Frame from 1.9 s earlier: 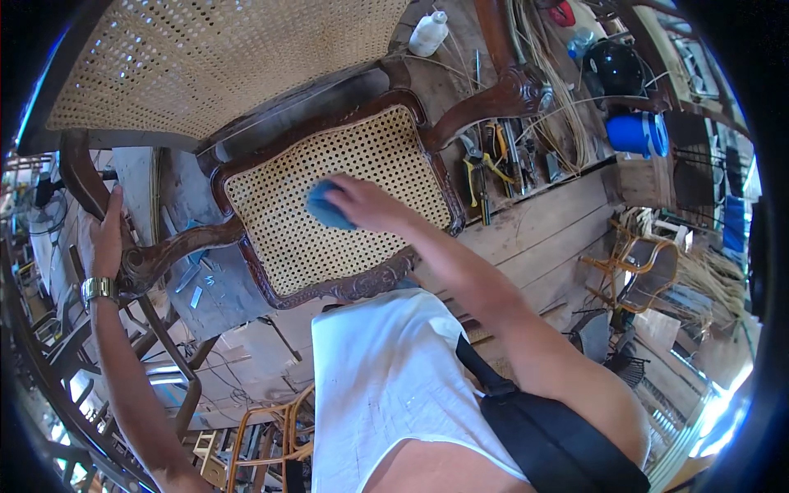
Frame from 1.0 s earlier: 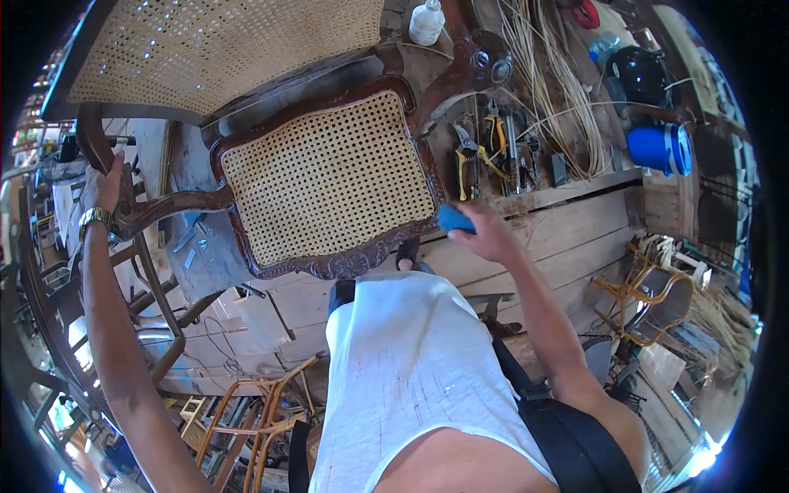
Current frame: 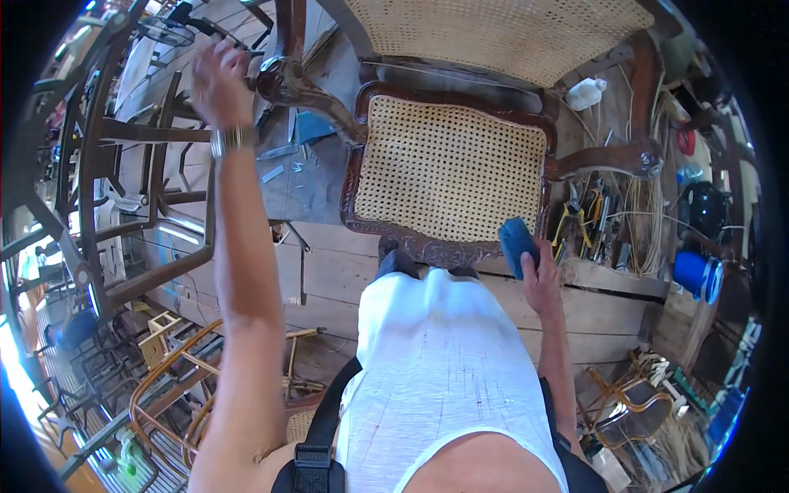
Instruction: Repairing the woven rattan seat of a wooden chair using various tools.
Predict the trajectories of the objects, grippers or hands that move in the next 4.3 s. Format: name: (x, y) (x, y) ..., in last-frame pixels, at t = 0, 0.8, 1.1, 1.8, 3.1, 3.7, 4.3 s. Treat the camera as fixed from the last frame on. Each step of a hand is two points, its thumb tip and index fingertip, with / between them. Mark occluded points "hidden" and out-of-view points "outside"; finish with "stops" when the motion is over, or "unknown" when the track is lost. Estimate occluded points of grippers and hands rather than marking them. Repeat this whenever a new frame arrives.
blue sanding pad: (518, 245) (311, 216) (296, 223) (286, 172) stops
left hand: (221, 49)/(221, 40) (314, 220)/(341, 229) (296, 217)/(296, 245) (286, 178)/(269, 170) (355, 174)/(342, 169) (340, 211)/(337, 203) (295, 256)/(290, 249)
right hand: (525, 255)/(531, 244) (327, 244)/(324, 228) (405, 259)/(410, 249) (476, 320)/(480, 316) (523, 306)/(524, 305) (494, 370)/(501, 367) (585, 275)/(585, 274)

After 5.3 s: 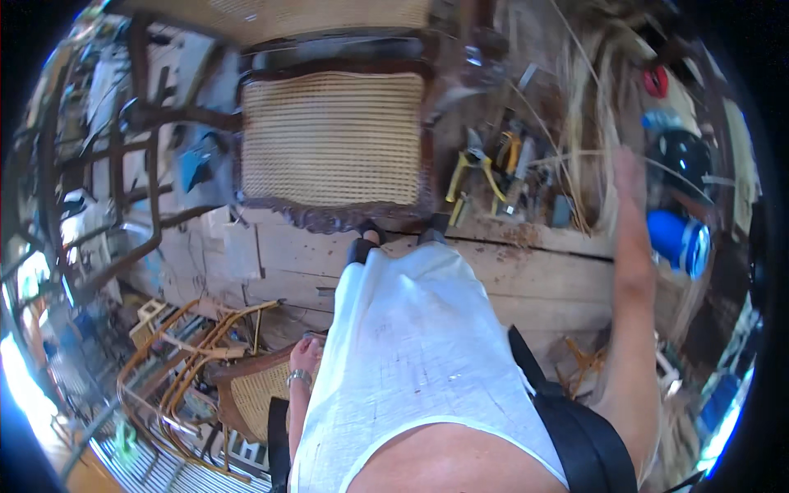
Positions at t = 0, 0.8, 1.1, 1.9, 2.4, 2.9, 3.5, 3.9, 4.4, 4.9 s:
long rattan strip: (592, 153) (601, 203) (508, 219) (395, 228) (352, 242) (358, 222) (595, 166) (555, 141) (537, 121) (600, 161)
left hand: (317, 337)/(317, 335) (340, 290)/(332, 286) (373, 264)/(364, 247) (256, 244)/(264, 243) (297, 226)/(301, 225) (302, 223)/(307, 216) (312, 198)/(302, 166) (305, 250)/(302, 238) (342, 294)/(333, 289) (323, 274)/(318, 267)
right hand: (617, 154)/(618, 154) (610, 198)/(613, 194) (532, 221)/(529, 217) (484, 223)/(481, 218) (430, 228)/(427, 225) (465, 204)/(465, 201) (567, 190)/(565, 188) (552, 195)/(552, 196) (543, 172)/(544, 170) (580, 189)/(582, 188)

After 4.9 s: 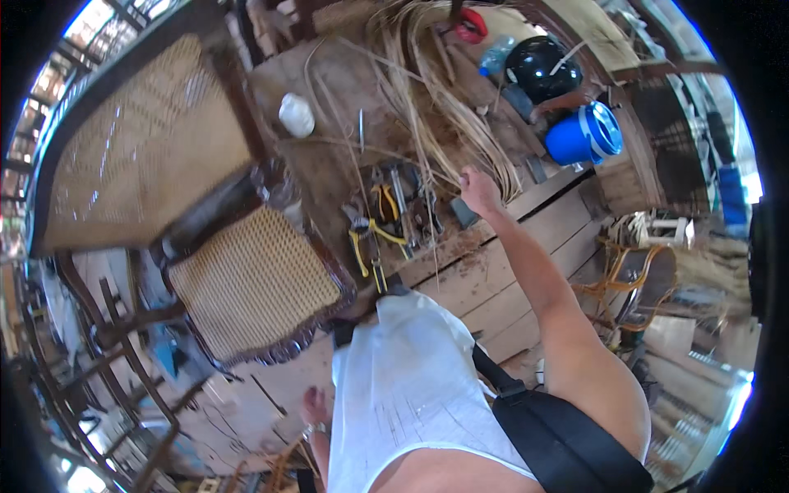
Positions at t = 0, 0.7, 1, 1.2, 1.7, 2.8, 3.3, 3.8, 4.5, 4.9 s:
thin rattan strip: (343, 129) (343, 129) (343, 129) (343, 129) (361, 121) (472, 149) (321, 331) (289, 342) (437, 156) (400, 149)
left hand: (318, 389)/(311, 386) (321, 395)/(321, 396) (329, 398)/(329, 396) (334, 407)/(334, 399) (346, 411)/(347, 412) (328, 361)/(323, 358) (302, 338)/(302, 331) (241, 348)/(220, 347) (262, 366)/(263, 362) (309, 346)/(308, 342)
right hand: (459, 177)/(461, 174) (448, 180)/(455, 162) (428, 165)/(433, 151) (372, 161)/(378, 163) (364, 137)/(365, 136) (537, 232)/(536, 228) (355, 310)/(345, 309) (323, 299)/(322, 297) (444, 271)/(445, 262) (418, 205)/(428, 192)

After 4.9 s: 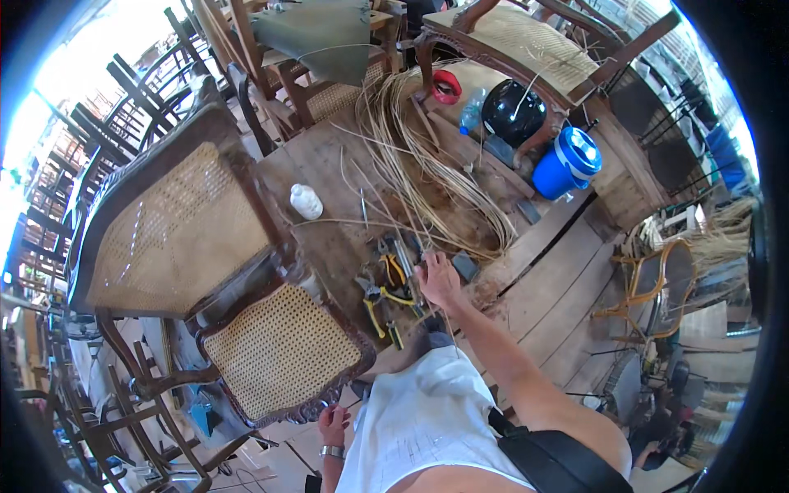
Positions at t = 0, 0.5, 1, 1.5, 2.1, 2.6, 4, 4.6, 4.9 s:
long rattan strip: (413, 228) (413, 228) (358, 184) (368, 109) (442, 175) (423, 166) hidden hidden hidden
thin rattan strip: (394, 222) (377, 214) stops
left hand: (337, 406)/(336, 403) (385, 426)/(384, 425) (392, 401)/(389, 400) (443, 271)/(436, 254) (436, 271)/(433, 271) (450, 238)/(450, 240) (382, 371)/(379, 373) (381, 361)/(379, 363) (380, 368)/(378, 371)
right hand: (420, 268)/(428, 255) (380, 204)/(387, 196) (361, 207)/(353, 196) (367, 153)/(356, 144) (420, 137)/(417, 137) (410, 111)/(407, 111) (471, 148)/(471, 149) (429, 192)/(429, 194) (447, 183)/(448, 181)

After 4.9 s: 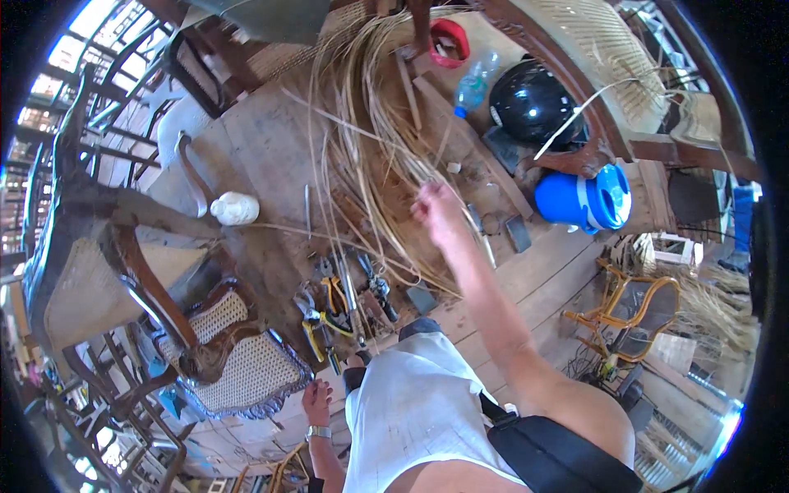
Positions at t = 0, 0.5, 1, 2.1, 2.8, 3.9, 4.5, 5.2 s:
thin rattan strip: (329, 210) (329, 210) (341, 220) (382, 192) hidden hidden hidden hidden
curved rattan strip: (320, 235) (320, 235) (320, 235) (320, 235) (325, 228) (496, 232) (466, 175) (398, 149)
left hand: (322, 383)/(321, 380) (328, 399)/(326, 395) (334, 414)/(334, 412) (331, 420)/(330, 416) (330, 406)/(332, 405) (333, 396)/(333, 394) (327, 383)/(326, 379) (351, 438)/(354, 439)
right hand: (421, 190)/(424, 186) (432, 182)/(436, 177) (339, 209)/(346, 207) (331, 77)/(331, 66) (376, 244)/(383, 241) (559, 282)/(558, 280) (503, 237)/(501, 231) (402, 152)/(405, 149)

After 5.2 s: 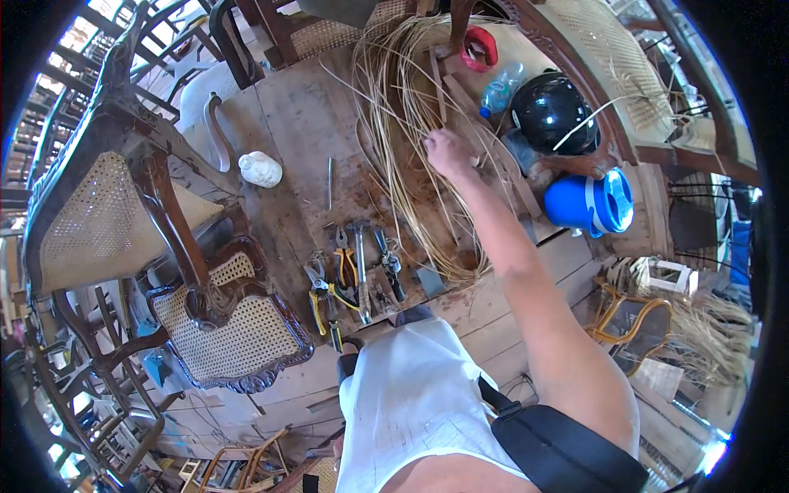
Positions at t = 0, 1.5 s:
right hand: (429, 142)/(431, 139) (490, 155)/(493, 157)

